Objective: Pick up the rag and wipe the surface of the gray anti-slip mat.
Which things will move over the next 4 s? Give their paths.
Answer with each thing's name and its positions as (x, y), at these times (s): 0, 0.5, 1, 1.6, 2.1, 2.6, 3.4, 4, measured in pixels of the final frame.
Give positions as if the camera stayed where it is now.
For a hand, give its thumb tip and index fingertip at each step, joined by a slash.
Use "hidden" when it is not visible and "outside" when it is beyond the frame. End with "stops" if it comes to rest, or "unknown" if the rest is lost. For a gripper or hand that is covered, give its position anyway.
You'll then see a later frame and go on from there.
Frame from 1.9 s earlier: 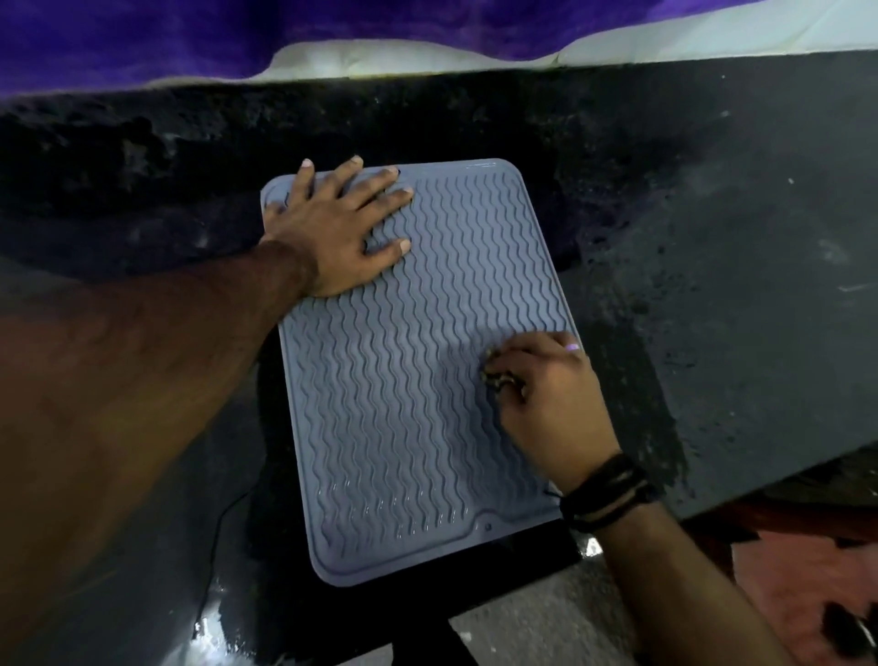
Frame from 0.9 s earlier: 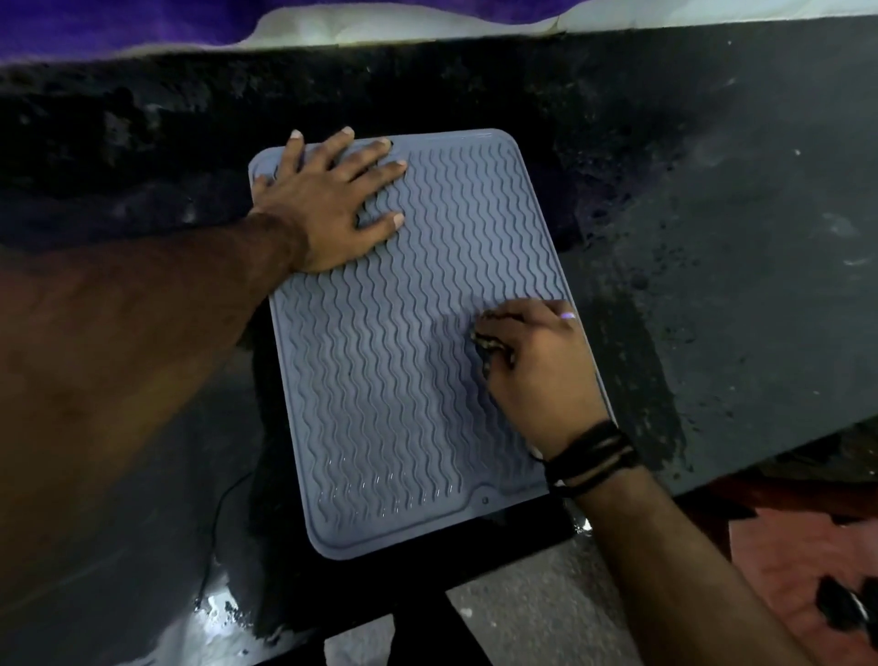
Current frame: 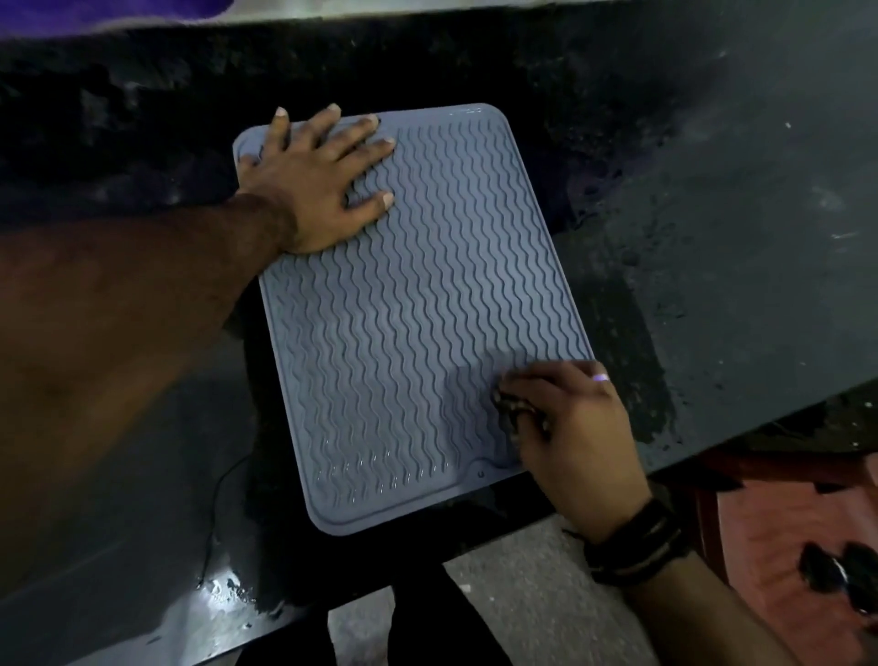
checkered brown rag: (517, 406) (530, 457) (519, 434) (522, 437) (553, 429) (507, 152) (451, 120) (462, 143)
left hand: (390, 196)/(386, 134) (389, 197)/(385, 134) (390, 197)/(387, 134) (389, 198)/(387, 134) (389, 193)/(387, 132) (421, 183)/(393, 137) (414, 179)/(418, 133) (413, 180)/(418, 133)
right hand: (530, 416)/(509, 389) (548, 479)/(517, 456) (536, 451)/(509, 424) (538, 456)/(512, 423) (562, 447)/(531, 411) (508, 160)/(487, 144) (458, 122)/(442, 104) (463, 144)/(451, 137)

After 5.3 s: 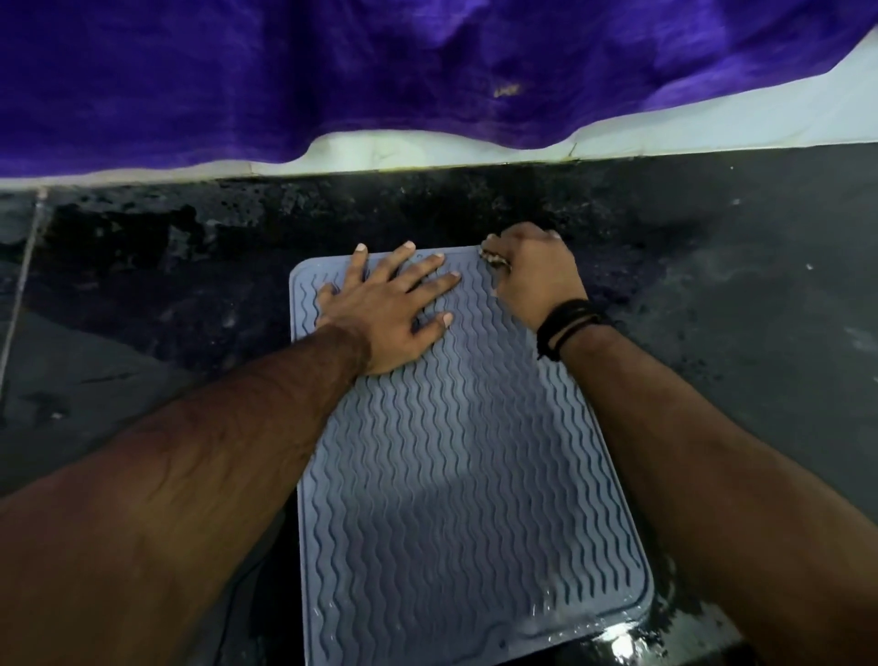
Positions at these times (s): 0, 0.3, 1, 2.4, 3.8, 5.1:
checkered brown rag: (495, 258) (506, 311) (501, 271) (522, 275) (518, 300) (501, 321)
right hand: (501, 256)/(491, 244) (510, 312)/(494, 297) (510, 274)/(492, 263) (524, 275)/(515, 274) (525, 302)/(509, 297) (510, 329)/(492, 308)

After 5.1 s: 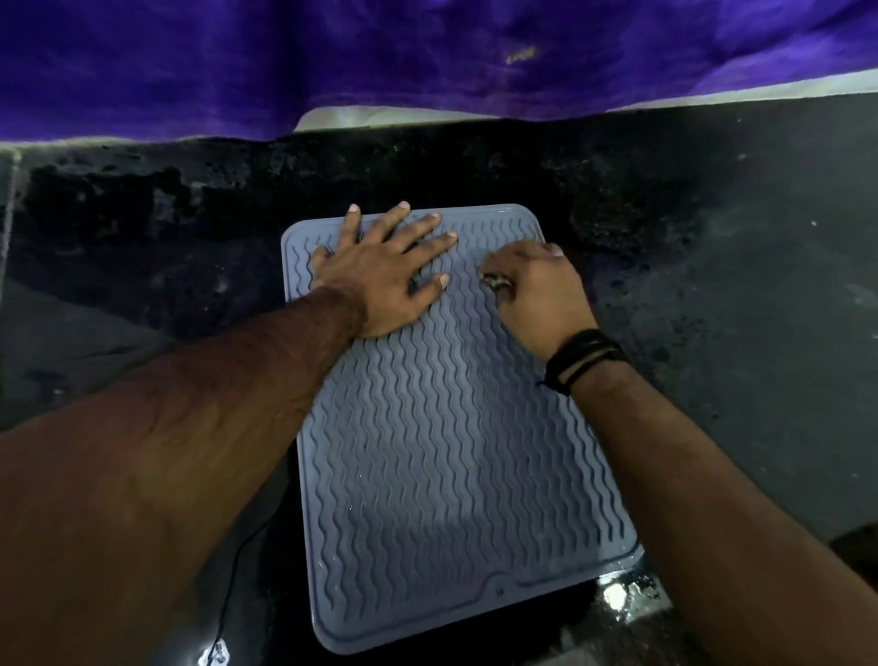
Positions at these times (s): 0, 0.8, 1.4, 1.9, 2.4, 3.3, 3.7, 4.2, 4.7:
checkered brown rag: (498, 282) (520, 267) (518, 267) (531, 272) (538, 278) (524, 304) (529, 345) (516, 354) (527, 358)
right hand: (508, 290)/(489, 269) (524, 274)/(509, 257) (528, 273)/(510, 255) (543, 278)/(525, 259) (547, 284)/(529, 266) (533, 319)/(519, 294) (539, 350)/(519, 335) (527, 359)/(505, 346) (541, 361)/(517, 350)

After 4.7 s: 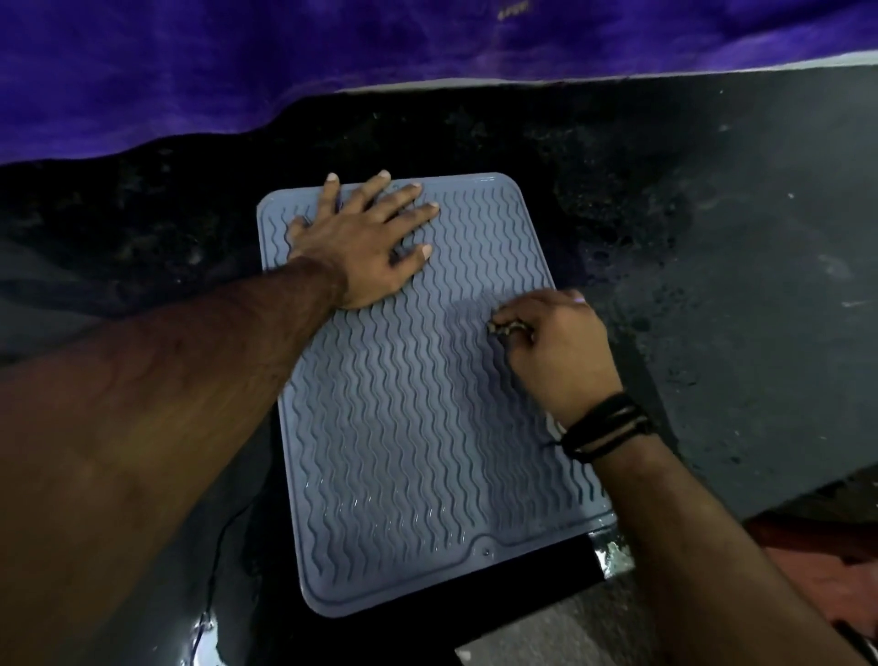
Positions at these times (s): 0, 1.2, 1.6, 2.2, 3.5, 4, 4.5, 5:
checkered brown rag: (510, 328) (493, 301) (519, 317) (526, 290) (549, 375) (553, 388) (541, 371) (512, 361)
right hand: (524, 330)/(501, 321) (504, 313)/(483, 291) (535, 325)/(511, 304) (537, 299)/(520, 278) (563, 386)/(537, 363) (562, 405)/(540, 375) (554, 384)/(530, 356) (525, 374)/(504, 353)

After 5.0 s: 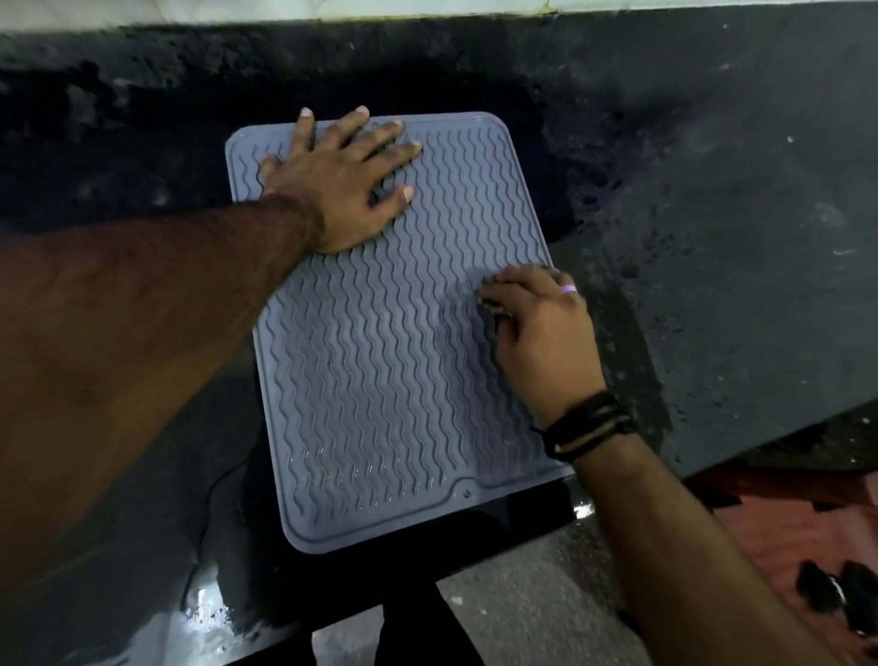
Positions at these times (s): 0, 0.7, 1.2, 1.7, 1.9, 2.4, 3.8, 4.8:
checkered brown rag: (497, 306) (508, 371) (522, 378) (523, 390) (530, 378) (539, 411) (562, 390) (553, 381)
right hand: (509, 318)/(489, 298) (518, 375)/(493, 361) (525, 389)/(504, 366) (532, 400)/(511, 382) (540, 386)/(514, 357) (551, 428)/(527, 395) (565, 410)/(546, 380) (555, 409)/(535, 372)

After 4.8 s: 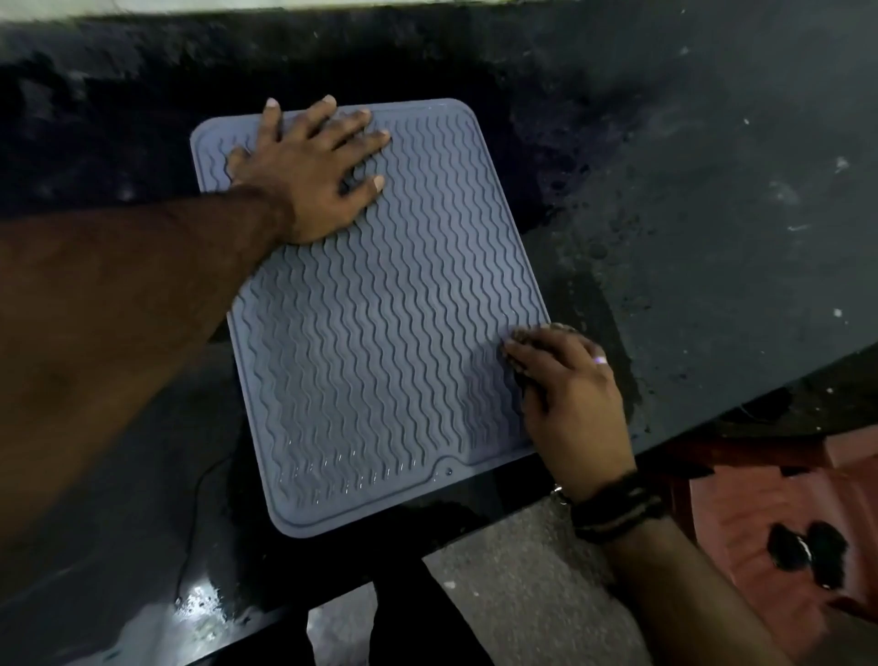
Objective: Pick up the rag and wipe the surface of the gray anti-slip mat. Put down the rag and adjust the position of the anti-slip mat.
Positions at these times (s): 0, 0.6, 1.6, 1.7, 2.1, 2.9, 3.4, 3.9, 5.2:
checkered brown rag: (527, 361) (523, 371) (507, 384) (495, 357) (528, 420) (551, 318) (555, 390) (569, 448) outside
left hand: (384, 179)/(382, 123) (386, 179)/(382, 122) (384, 178)/(381, 123) (386, 178)/(383, 124) (385, 177)/(381, 122) (382, 176)/(381, 122) (384, 177)/(382, 123) (386, 176)/(383, 123) outside
right hand: (529, 388)/(509, 354) (524, 388)/(507, 359) (514, 394)/(494, 358) (509, 369)/(491, 328) (535, 460)/(508, 435) (560, 340)/(543, 294) (544, 424)/(527, 390) (553, 479)/(531, 428) outside

